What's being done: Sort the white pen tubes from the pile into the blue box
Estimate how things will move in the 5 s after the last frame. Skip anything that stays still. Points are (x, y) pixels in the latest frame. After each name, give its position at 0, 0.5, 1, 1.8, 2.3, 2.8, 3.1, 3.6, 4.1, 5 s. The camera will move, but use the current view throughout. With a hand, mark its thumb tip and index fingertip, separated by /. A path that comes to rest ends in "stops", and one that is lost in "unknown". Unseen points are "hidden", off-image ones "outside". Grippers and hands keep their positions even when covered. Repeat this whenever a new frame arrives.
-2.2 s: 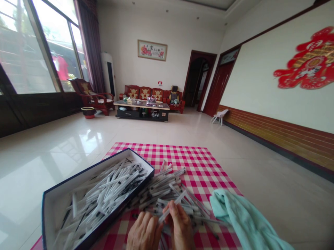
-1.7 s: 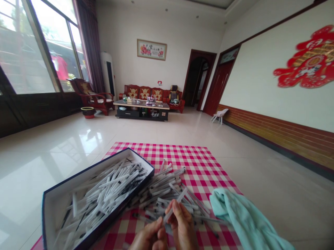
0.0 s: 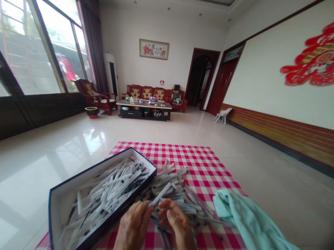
white pen tube: hidden hidden (146, 237) (172, 216) (164, 231) (177, 208) (176, 210) stops
left hand: (151, 209)/(153, 207) (121, 192)/(120, 182) (137, 199)/(140, 193) (161, 218)/(158, 232) (152, 208)/(156, 206) (158, 217)/(161, 213) (157, 212)/(154, 229) (156, 212)/(154, 226) (156, 213)/(156, 221) (152, 208)/(149, 226)
right hand: (170, 210)/(163, 203) (163, 240)/(154, 242) (153, 241)/(149, 239) (177, 203)/(171, 204) (166, 224)/(158, 239) (171, 207)/(166, 208) (168, 210)/(164, 211) stops

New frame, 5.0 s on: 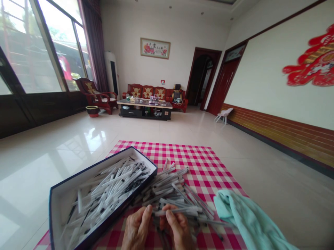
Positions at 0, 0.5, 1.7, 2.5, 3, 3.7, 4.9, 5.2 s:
white pen tube: (177, 211) (179, 207) (180, 208) (176, 210) (155, 223) (175, 209) (177, 208) (192, 201)
left hand: (152, 207)/(149, 225) (146, 202)/(147, 203) (151, 209)/(151, 215) (119, 191)/(120, 185) (149, 205)/(153, 200) (157, 218)/(161, 207) (163, 224)/(163, 234) (158, 210)/(155, 234)
right hand: (169, 211)/(164, 210) (172, 207)/(167, 204) (172, 208)/(168, 205) (169, 211)/(166, 213) (157, 239)/(149, 239) (170, 207)/(165, 211) (171, 207)/(166, 218) (183, 201)/(179, 211)

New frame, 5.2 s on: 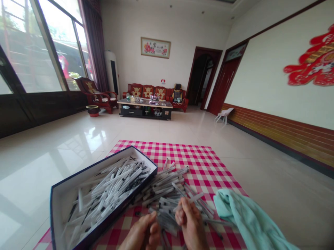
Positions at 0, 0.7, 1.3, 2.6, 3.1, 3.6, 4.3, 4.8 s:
white pen tube: (192, 201) (176, 210) hidden hidden hidden hidden hidden hidden
white pen tube: hidden hidden hidden (162, 207) (169, 209) (179, 209) (176, 207) (177, 209)
left hand: (158, 209)/(156, 233) (165, 220)/(164, 225) (112, 190)/(111, 182) (156, 216)/(160, 210) (154, 208)/(155, 205) (157, 211)/(159, 209) (157, 220)/(159, 231) (158, 217)/(159, 216)
right hand: (183, 201)/(179, 211) (169, 212)/(163, 207) (184, 202)/(181, 197) (171, 209)/(165, 206) (169, 213)/(164, 205) (166, 210)/(164, 205) (164, 211)/(163, 216) (166, 211)/(164, 209)

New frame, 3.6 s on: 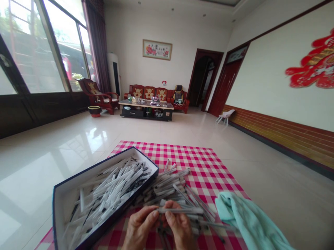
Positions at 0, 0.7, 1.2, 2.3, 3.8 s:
left hand: (158, 213)/(160, 210) (158, 221)/(161, 232) (159, 218)/(160, 218) (157, 217)/(159, 221) (158, 218)/(159, 224)
right hand: (168, 211)/(165, 206) (166, 212)/(164, 218) (168, 213)/(165, 211) stops

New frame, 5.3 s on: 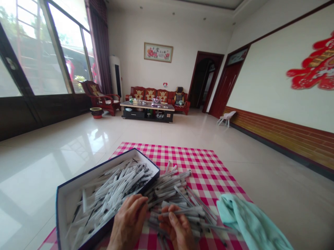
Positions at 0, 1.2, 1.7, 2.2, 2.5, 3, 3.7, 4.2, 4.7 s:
white pen tube: (181, 212) (177, 212) (171, 209) (161, 213) (178, 216) (178, 213) (179, 214) (180, 212) (183, 212)
thin pen refill: (156, 213) (116, 183) hidden hidden hidden hidden hidden hidden hidden
left hand: (145, 205)/(148, 200) (111, 189)/(108, 187) (132, 197)/(134, 189) (145, 199)/(147, 197) (158, 208)/(157, 215) (160, 220)/(164, 215) (161, 211)/(158, 230) (164, 222)/(163, 231) (168, 222)/(166, 237)
right hand: (170, 212)/(170, 210) (169, 216)/(166, 216) (165, 222)/(156, 224) (174, 218)/(162, 213) (172, 213)/(166, 212) (171, 212)/(167, 212) (170, 214)/(166, 217) (174, 210)/(170, 217) (175, 210)/(171, 219)

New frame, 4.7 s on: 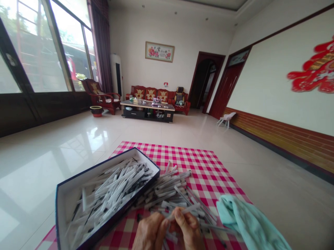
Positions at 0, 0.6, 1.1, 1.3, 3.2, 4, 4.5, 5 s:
white pen tube: (184, 212) (195, 206) (179, 212) (177, 212) hidden hidden hidden hidden
left hand: (169, 223)/(166, 237) (162, 210)/(163, 223) (168, 223)/(169, 228) (166, 223)/(167, 221) unknown
right hand: (175, 211)/(172, 219) (188, 205)/(183, 212) (171, 216)/(169, 212) (174, 212)/(171, 214) (179, 206)/(176, 206) (179, 208)/(175, 207) (176, 210)/(172, 210) (176, 212)/(172, 211)

